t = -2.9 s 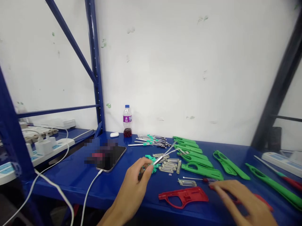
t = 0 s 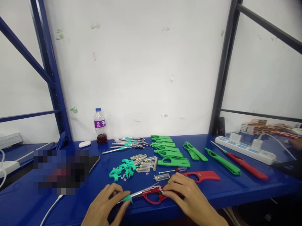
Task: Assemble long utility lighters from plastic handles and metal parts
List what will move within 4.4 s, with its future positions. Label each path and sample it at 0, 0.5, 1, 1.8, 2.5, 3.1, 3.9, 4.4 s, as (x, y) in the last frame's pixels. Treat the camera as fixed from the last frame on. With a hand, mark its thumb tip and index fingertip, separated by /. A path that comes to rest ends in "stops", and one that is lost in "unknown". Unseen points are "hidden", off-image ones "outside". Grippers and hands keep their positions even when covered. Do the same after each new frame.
metal lighter tube with teal sleeve: (127, 199) (126, 196) (128, 196) (132, 194) (132, 196) (132, 195) (144, 190) (144, 190)
left hand: (129, 201)/(131, 192) (131, 196)/(138, 189) (134, 195)/(140, 192) (135, 194)/(141, 195) (130, 194)/(140, 194) (130, 199)/(142, 190) (141, 175)/(146, 176) (144, 170)/(146, 176)

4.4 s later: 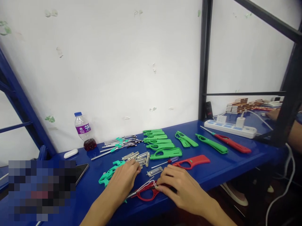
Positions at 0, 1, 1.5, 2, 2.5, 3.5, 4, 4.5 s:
metal lighter tube with teal sleeve: (127, 198) (127, 198) (127, 198) (127, 198) (127, 198) (91, 213) (96, 209) (99, 206)
teal plastic trigger: hidden hidden hidden (118, 168) (141, 182) (145, 188) (149, 188) (151, 188)
left hand: (136, 169)/(139, 174) (132, 161)/(136, 164) (114, 168)/(117, 168) (118, 172)/(120, 174) (138, 181)/(144, 178) (137, 186)/(141, 191) (139, 184)/(145, 189) (142, 185)/(146, 192)

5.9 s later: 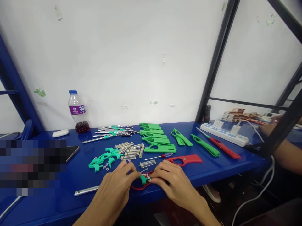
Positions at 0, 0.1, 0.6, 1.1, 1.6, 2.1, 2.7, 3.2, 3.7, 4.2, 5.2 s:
metal lighter tube with teal sleeve: (92, 189) (92, 189) (92, 189) (96, 189) (95, 189) (96, 188) (106, 191) stops
clear lighter fuel tank: (148, 163) (148, 163) (148, 163) (148, 163) (148, 163) (148, 163) (148, 163) (148, 163) (150, 167) (151, 167) (131, 159)
left hand: (127, 175)/(140, 178) (126, 175)/(141, 177) (126, 179)/(139, 180) (130, 182)/(136, 182) (138, 184)/(139, 185) (136, 184)/(139, 186) (115, 163)/(121, 160) (105, 165)/(108, 167) (105, 166)/(107, 170) (104, 166)/(106, 171) (116, 154)/(115, 159)
right hand: (151, 179)/(151, 182) (151, 178)/(151, 182) (151, 178)/(151, 182) (151, 180)/(151, 183) (151, 178)/(149, 183) (152, 179)/(149, 184) (154, 179)/(150, 186) (156, 165)/(151, 163) (154, 161)/(151, 165) (149, 167)/(150, 166) (126, 165)/(124, 162)

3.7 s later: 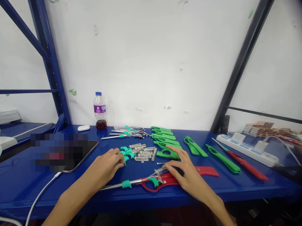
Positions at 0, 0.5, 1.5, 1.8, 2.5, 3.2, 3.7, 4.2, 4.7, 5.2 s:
metal lighter tube with teal sleeve: (126, 185) (126, 185) (126, 185) (126, 185) (126, 185) (126, 185) (126, 185) (126, 185) (126, 180) (116, 177)
clear lighter fuel tank: (162, 170) (163, 171) (147, 159) (146, 156) (146, 155) (146, 154) (144, 154) (140, 155) (164, 141) (172, 173)
left hand: (121, 162)/(121, 166) (119, 162)/(120, 167) (135, 152)/(132, 157) (139, 151)/(136, 155) (139, 148)/(138, 153) (137, 153)/(134, 160) (137, 154)/(132, 165) (138, 154)/(131, 165) (133, 181)/(136, 176) (151, 173)/(155, 169)
right hand: (168, 166)/(163, 169) (162, 171)/(162, 170) (143, 164)/(141, 161) (142, 161)/(140, 156) (142, 157)/(141, 154) (144, 155)/(144, 156) (146, 153)/(143, 156) (145, 154)/(142, 161) (161, 144)/(161, 143) (173, 175)/(172, 177)

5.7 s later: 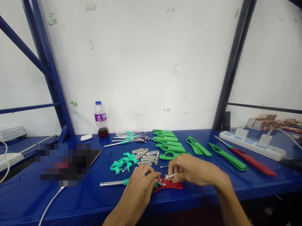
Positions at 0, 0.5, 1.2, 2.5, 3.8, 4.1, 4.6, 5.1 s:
clear lighter fuel tank: (173, 176) (169, 174) (168, 173) (169, 172) (168, 174) (168, 174) (166, 172) (167, 170)
left hand: (155, 178)/(162, 178) (155, 176)/(161, 179) (155, 176)/(160, 181) (156, 176)/(161, 181) (155, 177)/(159, 184) (154, 176)/(159, 183) (153, 175)/(158, 182) (154, 173)/(158, 178)
right hand: (172, 181)/(173, 181) (167, 178)/(168, 178) (167, 178)/(168, 178) (167, 179)/(167, 178) (165, 182)/(167, 181) (165, 180)/(166, 181) (166, 176)/(164, 178) (166, 176)/(165, 175)

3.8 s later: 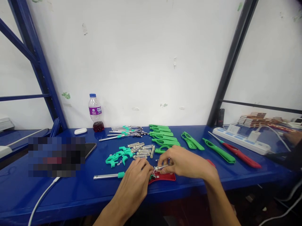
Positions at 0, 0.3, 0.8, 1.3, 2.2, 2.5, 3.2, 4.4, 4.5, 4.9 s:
left hand: (150, 169)/(154, 176) (149, 168)/(153, 175) (148, 167)/(152, 174) (149, 166)/(152, 171) (148, 170)/(153, 178) (148, 169)/(154, 172) (154, 180)/(152, 175) stops
right hand: (159, 174)/(161, 173) (159, 172)/(160, 173) (160, 168)/(158, 171) (161, 168)/(160, 168) (162, 170)/(161, 170) (163, 169)/(162, 168) (165, 171)/(166, 172) (161, 171)/(157, 171) (162, 169)/(157, 168) (165, 170)/(155, 170)

